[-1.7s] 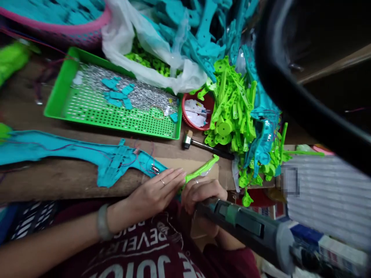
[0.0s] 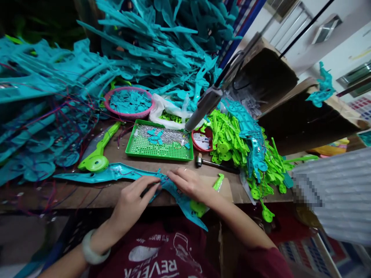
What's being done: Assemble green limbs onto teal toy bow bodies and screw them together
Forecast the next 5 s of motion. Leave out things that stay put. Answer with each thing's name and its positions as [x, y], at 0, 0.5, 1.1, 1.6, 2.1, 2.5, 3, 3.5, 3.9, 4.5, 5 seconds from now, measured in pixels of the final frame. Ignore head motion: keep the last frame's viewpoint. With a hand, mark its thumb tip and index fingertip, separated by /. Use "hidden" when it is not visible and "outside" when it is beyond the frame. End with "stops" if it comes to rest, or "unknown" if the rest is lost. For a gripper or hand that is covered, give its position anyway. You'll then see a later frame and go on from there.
left hand: [157, 184]/[160, 181] [162, 181]/[163, 165] [160, 180]/[163, 180] [154, 193]/[161, 182] [160, 184]/[165, 184] [158, 182]/[166, 184] [159, 186]/[164, 188] [158, 186]/[166, 187] [156, 187]/[169, 189] [160, 188]/[167, 192] [161, 191]/[172, 190]
right hand: [174, 181]/[165, 173] [169, 176]/[167, 174] [173, 181]/[166, 175] [167, 177]/[167, 179] [171, 175]/[168, 177] [174, 193]/[169, 184] [179, 201]/[172, 200] [173, 194]/[168, 192] [176, 195]/[168, 191] [178, 187]/[174, 190] [181, 187]/[177, 190]

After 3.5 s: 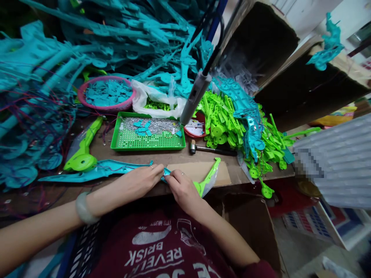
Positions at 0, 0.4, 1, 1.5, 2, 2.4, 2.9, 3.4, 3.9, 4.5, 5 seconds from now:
left hand: [153, 176]/[162, 176] [149, 177]/[164, 178] [154, 178]/[162, 180] [156, 181]/[168, 178] [161, 180]/[169, 180] [169, 186]/[170, 182] [163, 182]/[170, 180] [164, 177]/[173, 175] [168, 177]/[173, 179] [170, 179]/[178, 178] [173, 179]/[179, 182]
right hand: [168, 182]/[163, 181] [170, 182]/[162, 180] [173, 175]/[169, 178] [176, 174]/[173, 178] [180, 183]/[178, 183] [180, 178]/[175, 175] [178, 179]/[179, 182] [186, 182]/[185, 182] [188, 184]/[183, 184] [189, 181]/[183, 179] [188, 182]/[182, 180]

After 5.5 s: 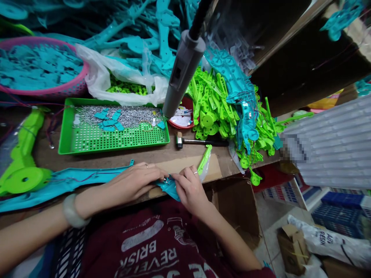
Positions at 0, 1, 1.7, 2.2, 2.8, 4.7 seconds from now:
teal bow body with wires: [123, 171] [124, 172] [124, 171] [123, 170] [126, 172] [133, 176]
left hand: [158, 182]/[168, 181] [156, 182]/[165, 184] [158, 182]/[168, 182] [164, 184]/[169, 181] [166, 184]/[171, 180] [133, 9]/outside
right hand: [177, 180]/[170, 176] [174, 178]/[170, 178] [173, 181]/[168, 180] [175, 186]/[171, 190] [177, 193]/[170, 186] [151, 134]/[145, 129]

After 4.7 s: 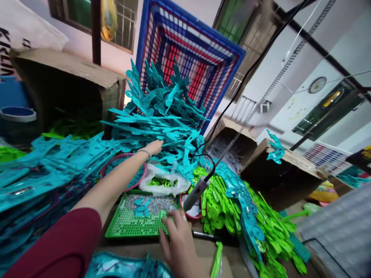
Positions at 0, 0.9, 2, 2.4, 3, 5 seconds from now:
teal bow cover shell: hidden hidden [114, 201] [57, 204] [81, 243] outside
right hand: [163, 228]/[159, 223] [155, 183]/[158, 179] [149, 182]/[152, 177] [153, 180]/[154, 178] outside [158, 207]/[152, 206]

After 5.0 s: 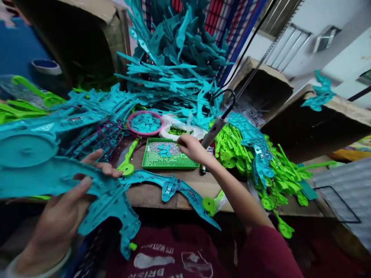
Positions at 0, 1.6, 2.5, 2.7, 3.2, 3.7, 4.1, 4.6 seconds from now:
teal bow body with wires: [169, 187] [169, 187] [169, 187] [169, 187] [185, 185] [180, 187] [180, 187] [178, 202]
teal bow cover shell: [110, 199] [198, 181] [197, 172] [194, 164] [188, 163] [188, 163] [188, 163] [192, 162]
green limb with clear blade: [128, 158] [128, 158] [129, 161] [131, 163] [134, 163] [133, 162] [132, 161] [132, 165]
right hand: [182, 145]/[177, 144] [183, 180]/[173, 163] [182, 163]/[175, 150] [181, 155]/[174, 146] [150, 182]/[152, 183] [144, 181]/[143, 185] [144, 181]/[143, 184] [171, 159]/[167, 150]

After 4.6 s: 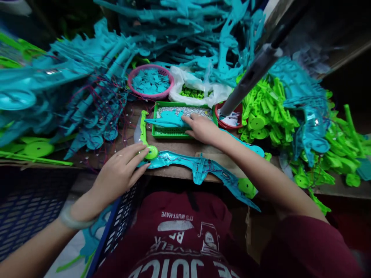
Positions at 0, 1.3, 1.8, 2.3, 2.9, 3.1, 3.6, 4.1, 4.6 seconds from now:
teal bow cover shell: [213, 133] [186, 170] [191, 168] [190, 168] [197, 167] [205, 168] [199, 174] [206, 177] [214, 183]
green limb with clear blade: [250, 185] [250, 185] [250, 185] [250, 185] [250, 185] [250, 185] [250, 185] [275, 182] [269, 185]
right hand: [188, 129]/[183, 118] [173, 172]/[168, 154] [175, 168]/[168, 153] [175, 169]/[171, 153] [176, 162]/[178, 148] [220, 163]/[221, 159] [258, 217]/[258, 210] [263, 198]/[252, 188] [247, 232]/[244, 214]

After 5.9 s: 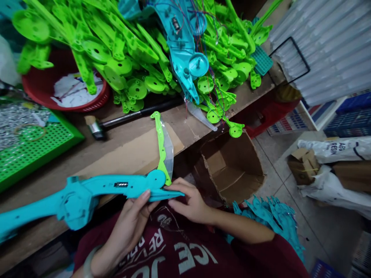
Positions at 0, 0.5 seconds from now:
teal bow cover shell: [77, 202] [86, 188]
left hand: [151, 187]/[154, 180] [167, 192]/[170, 176]
right hand: [172, 200]/[167, 188] [78, 212]/[46, 190]

